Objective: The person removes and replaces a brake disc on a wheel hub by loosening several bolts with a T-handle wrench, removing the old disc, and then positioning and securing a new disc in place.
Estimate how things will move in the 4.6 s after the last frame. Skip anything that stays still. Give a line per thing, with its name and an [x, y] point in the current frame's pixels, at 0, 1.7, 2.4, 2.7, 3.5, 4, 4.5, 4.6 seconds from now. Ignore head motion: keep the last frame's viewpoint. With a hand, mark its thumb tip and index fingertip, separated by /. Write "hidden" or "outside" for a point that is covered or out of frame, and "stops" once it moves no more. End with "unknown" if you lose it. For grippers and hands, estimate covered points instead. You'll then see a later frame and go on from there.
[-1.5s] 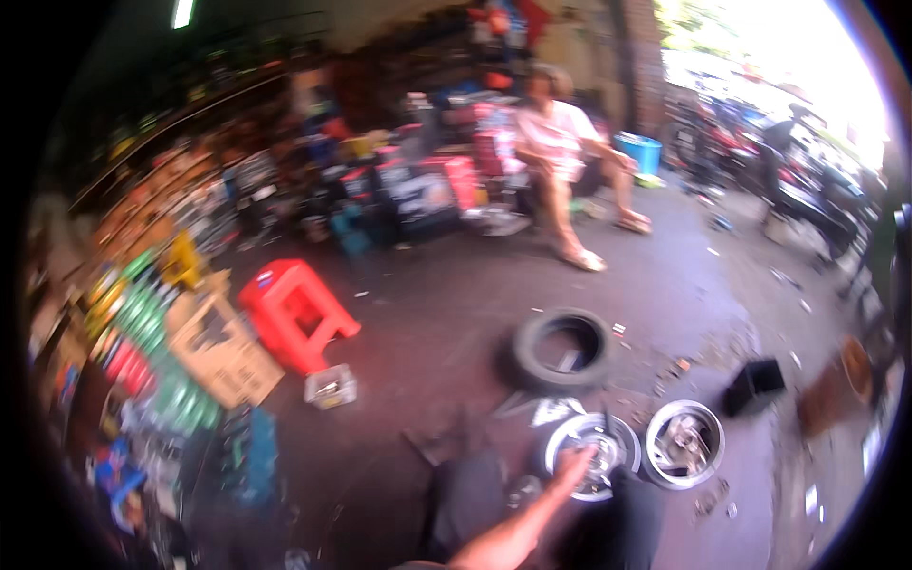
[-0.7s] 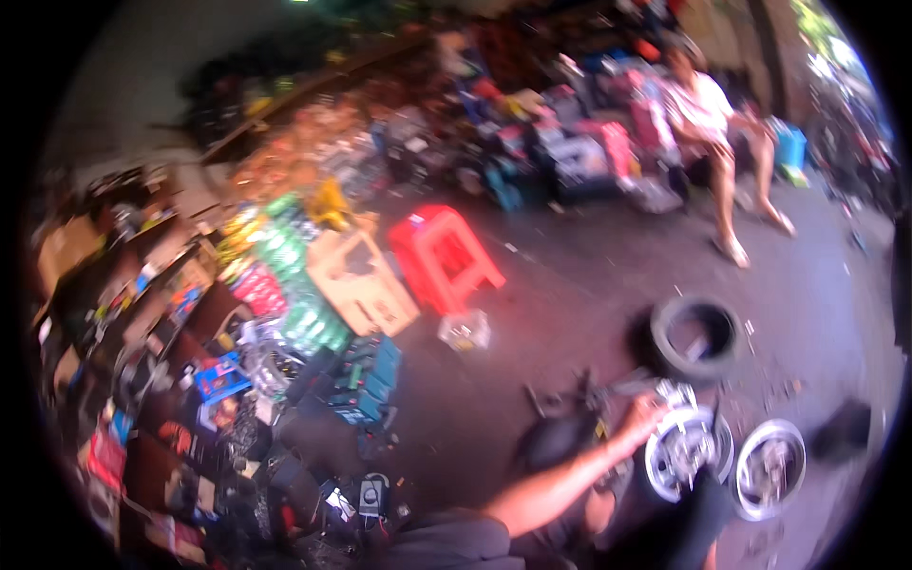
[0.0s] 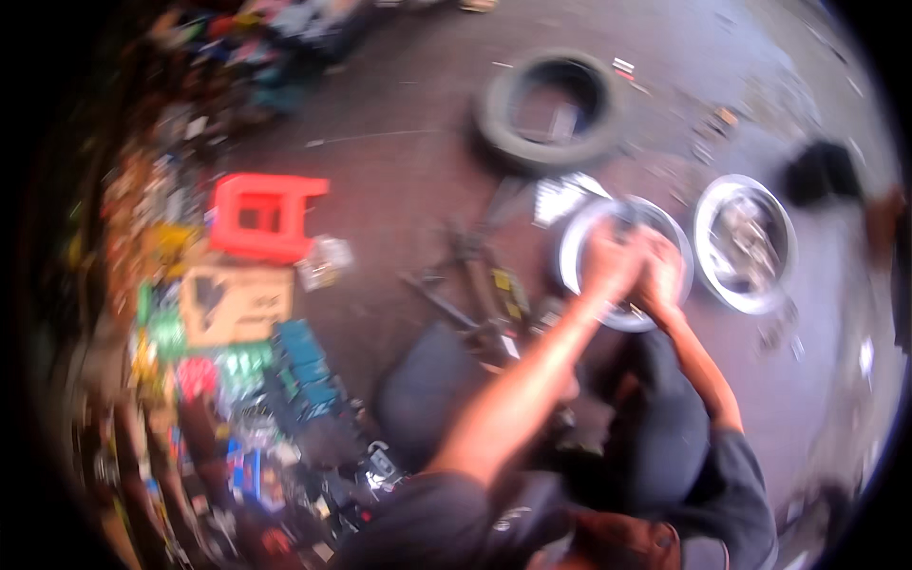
T-handle wrench with black grip: [627, 225] [660, 261] [643, 254] [624, 237] [652, 252] [650, 254] [644, 280] [627, 251]
left hand: [632, 229]/[615, 224] [646, 234]/[653, 234] [648, 251]/[655, 221] [651, 232]/[653, 244] [636, 271]/[654, 245] [641, 236]/[649, 239] [646, 258]/[645, 253] [622, 271]/[622, 257]
right hand: [629, 260]/[636, 239] [646, 298]/[642, 277] [631, 249]/[639, 228] [638, 258]/[643, 237] [629, 251]/[631, 234] [658, 304]/[635, 293] [640, 249]/[637, 227] [627, 253]/[628, 235]

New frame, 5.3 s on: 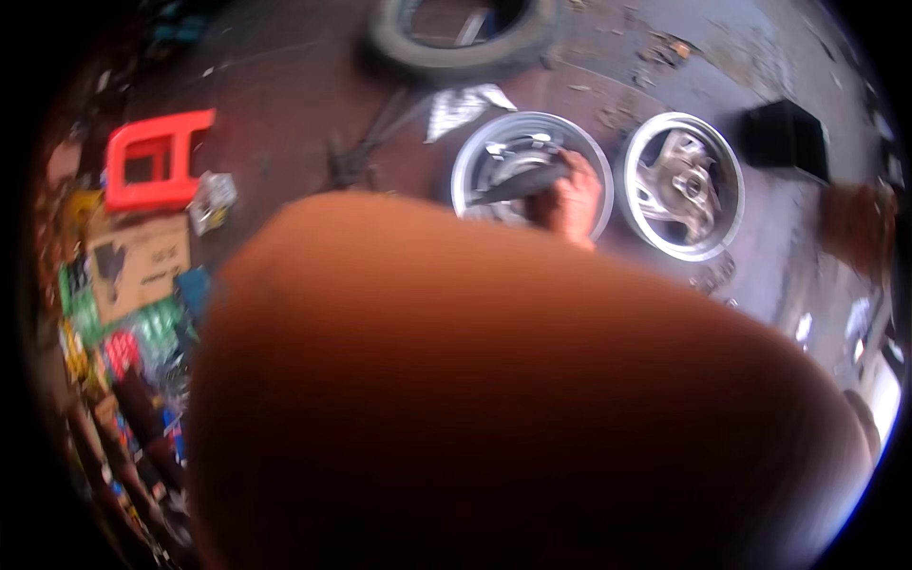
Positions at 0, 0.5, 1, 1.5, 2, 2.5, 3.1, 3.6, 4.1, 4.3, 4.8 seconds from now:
T-handle wrench with black grip: [524, 182] [528, 191] [503, 180] [524, 175] [544, 161] [515, 150] [538, 197] [552, 191] [517, 176] [532, 189] [485, 197]
left hand: [706, 382]/[745, 332] [693, 346]/[725, 308] [574, 229]/[558, 230] [531, 149]/[549, 163] [545, 198]/[537, 192] [527, 192]/[527, 172] [520, 188]/[503, 185] [549, 164]/[547, 159] [520, 197]/[535, 188] [512, 198]/[543, 174] [474, 168]/[463, 177]
right hand: [535, 185]/[542, 168] [542, 180]/[549, 168] [534, 178]/[538, 161] [534, 191]/[537, 164] [536, 189]/[548, 167] [580, 222]/[596, 213] [575, 205]/[601, 186] [548, 182]/[556, 161] [541, 188]/[554, 165] [542, 188]/[549, 164] [524, 188]/[535, 161]

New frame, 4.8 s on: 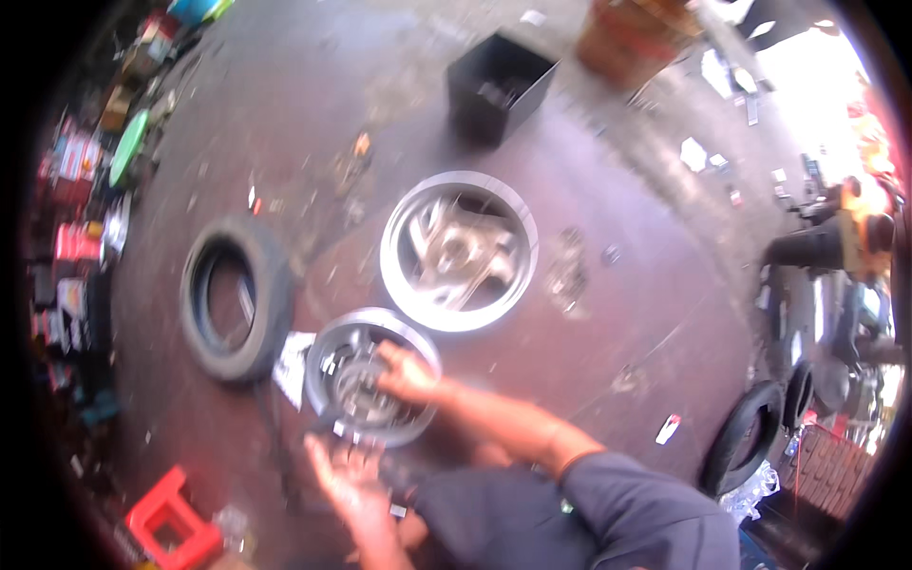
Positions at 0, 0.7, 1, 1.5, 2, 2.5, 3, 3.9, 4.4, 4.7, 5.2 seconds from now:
T-handle wrench with black grip: [346, 432] [348, 411] [383, 404] [388, 390] [391, 391] [441, 438] [448, 451] [405, 438] [423, 470] [417, 439] [436, 434]
left hand: [309, 438]/[331, 422] [348, 391]/[349, 389] [371, 431]/[383, 397] [356, 387]/[366, 370] [360, 376]/[372, 371] [421, 416]/[432, 415] [438, 431]/[445, 425] [443, 445]/[446, 441] [426, 486]/[405, 471] [403, 454]/[429, 428] [406, 437]/[430, 422]
right hand: [384, 376]/[377, 344] [395, 364]/[388, 338] [398, 375]/[393, 352] [406, 352]/[404, 335] [469, 350]/[471, 317] [740, 364]/[736, 341] [776, 475]/[788, 435] [394, 442]/[388, 430] [445, 415]/[443, 397] [416, 434]/[415, 406] [379, 472]/[374, 453]

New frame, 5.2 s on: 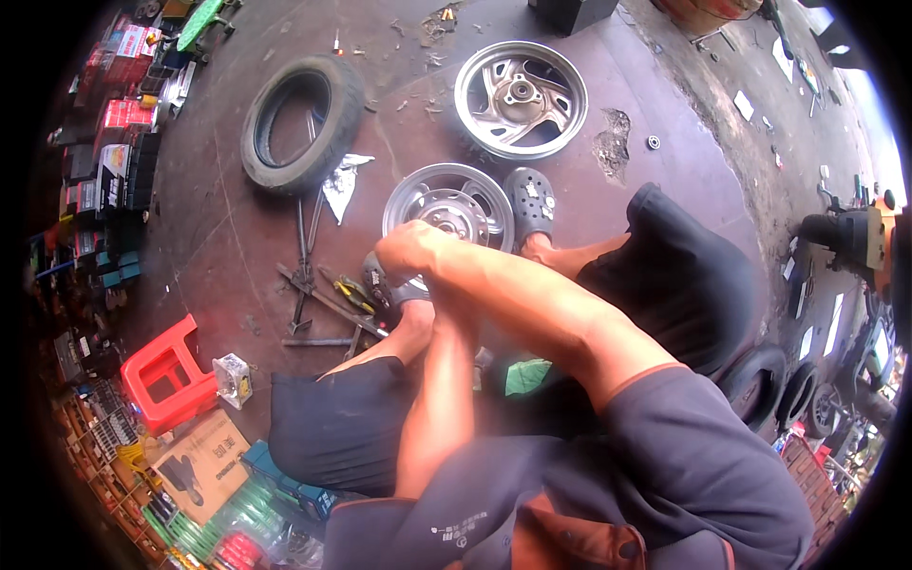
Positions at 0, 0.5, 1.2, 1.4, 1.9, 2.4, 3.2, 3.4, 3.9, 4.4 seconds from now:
T-handle wrench with black grip: [458, 237] [475, 238] [462, 259] [458, 257] [446, 250] [476, 261] [419, 256] [417, 268] [425, 252] [454, 226]
left hand: [430, 230]/[455, 221] [463, 266]/[458, 263] [477, 257]/[474, 240] [479, 256]/[477, 241] [458, 248]/[445, 236] [463, 240]/[460, 237] [414, 265]/[407, 242] [418, 255]/[430, 249] [440, 229]/[429, 225] [468, 250]/[470, 239]
right hand: [395, 266]/[394, 253] [487, 189]/[490, 179] [469, 277]/[447, 248] [457, 275]/[447, 245] [484, 207]/[477, 210] [491, 223]/[484, 227] [429, 190]/[438, 182] [376, 216]/[392, 203] [398, 207]/[408, 216] [458, 197]/[448, 203]

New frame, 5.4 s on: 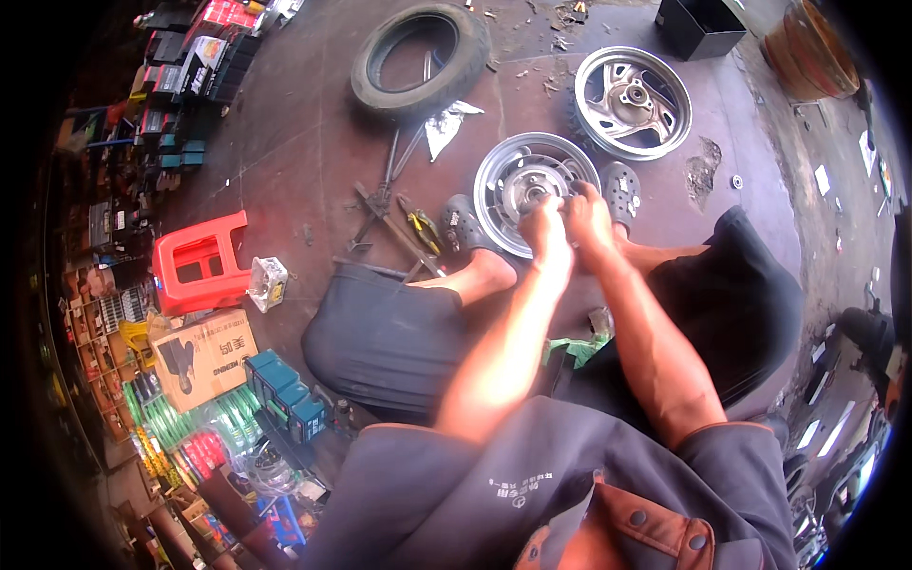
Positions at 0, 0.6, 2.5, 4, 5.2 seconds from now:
T-handle wrench with black grip: [563, 207] [529, 213] [565, 216] [550, 195] [533, 219]
left hand: [562, 190]/[567, 190] [559, 221]/[548, 203] [519, 207]/[504, 205] [572, 186]/[568, 189] [522, 213]/[536, 235]
right hand: [586, 194]/[584, 180] [519, 147]/[528, 134] [590, 221]/[576, 196] [576, 128]/[595, 131] [569, 184]/[565, 189]

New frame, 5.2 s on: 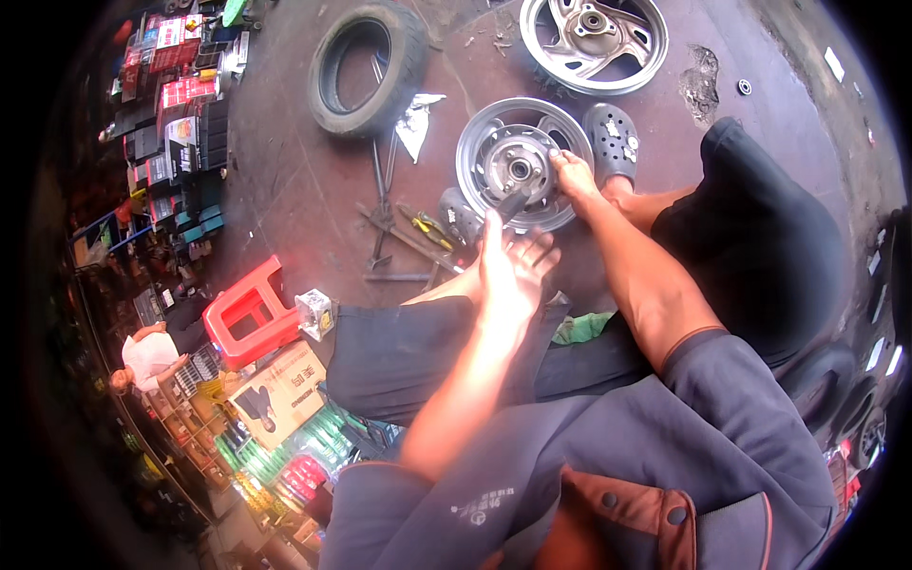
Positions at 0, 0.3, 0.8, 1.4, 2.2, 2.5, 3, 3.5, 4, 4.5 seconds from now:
T-handle wrench with black grip: [510, 207] [523, 181] [525, 166] [528, 165] [551, 166] [551, 190] [523, 193] [487, 182] [533, 170] [524, 177]
left hand: [492, 208]/[522, 220] [493, 165]/[515, 159] [537, 197]/[537, 198] [544, 188]/[545, 168] [524, 152]/[533, 154] [531, 161]/[531, 168] [529, 203]/[531, 182] [459, 181]/[474, 175] [533, 101]/[526, 104] [551, 190]/[506, 186]
right hand: [552, 145]/[553, 148] [550, 144]/[551, 146] [551, 147]/[548, 150] [496, 148]/[506, 133] [565, 141]/[557, 149] [595, 120]/[595, 128] [523, 108]/[533, 103] [492, 162]/[496, 153] [544, 149]/[543, 134] [432, 138]/[429, 105]

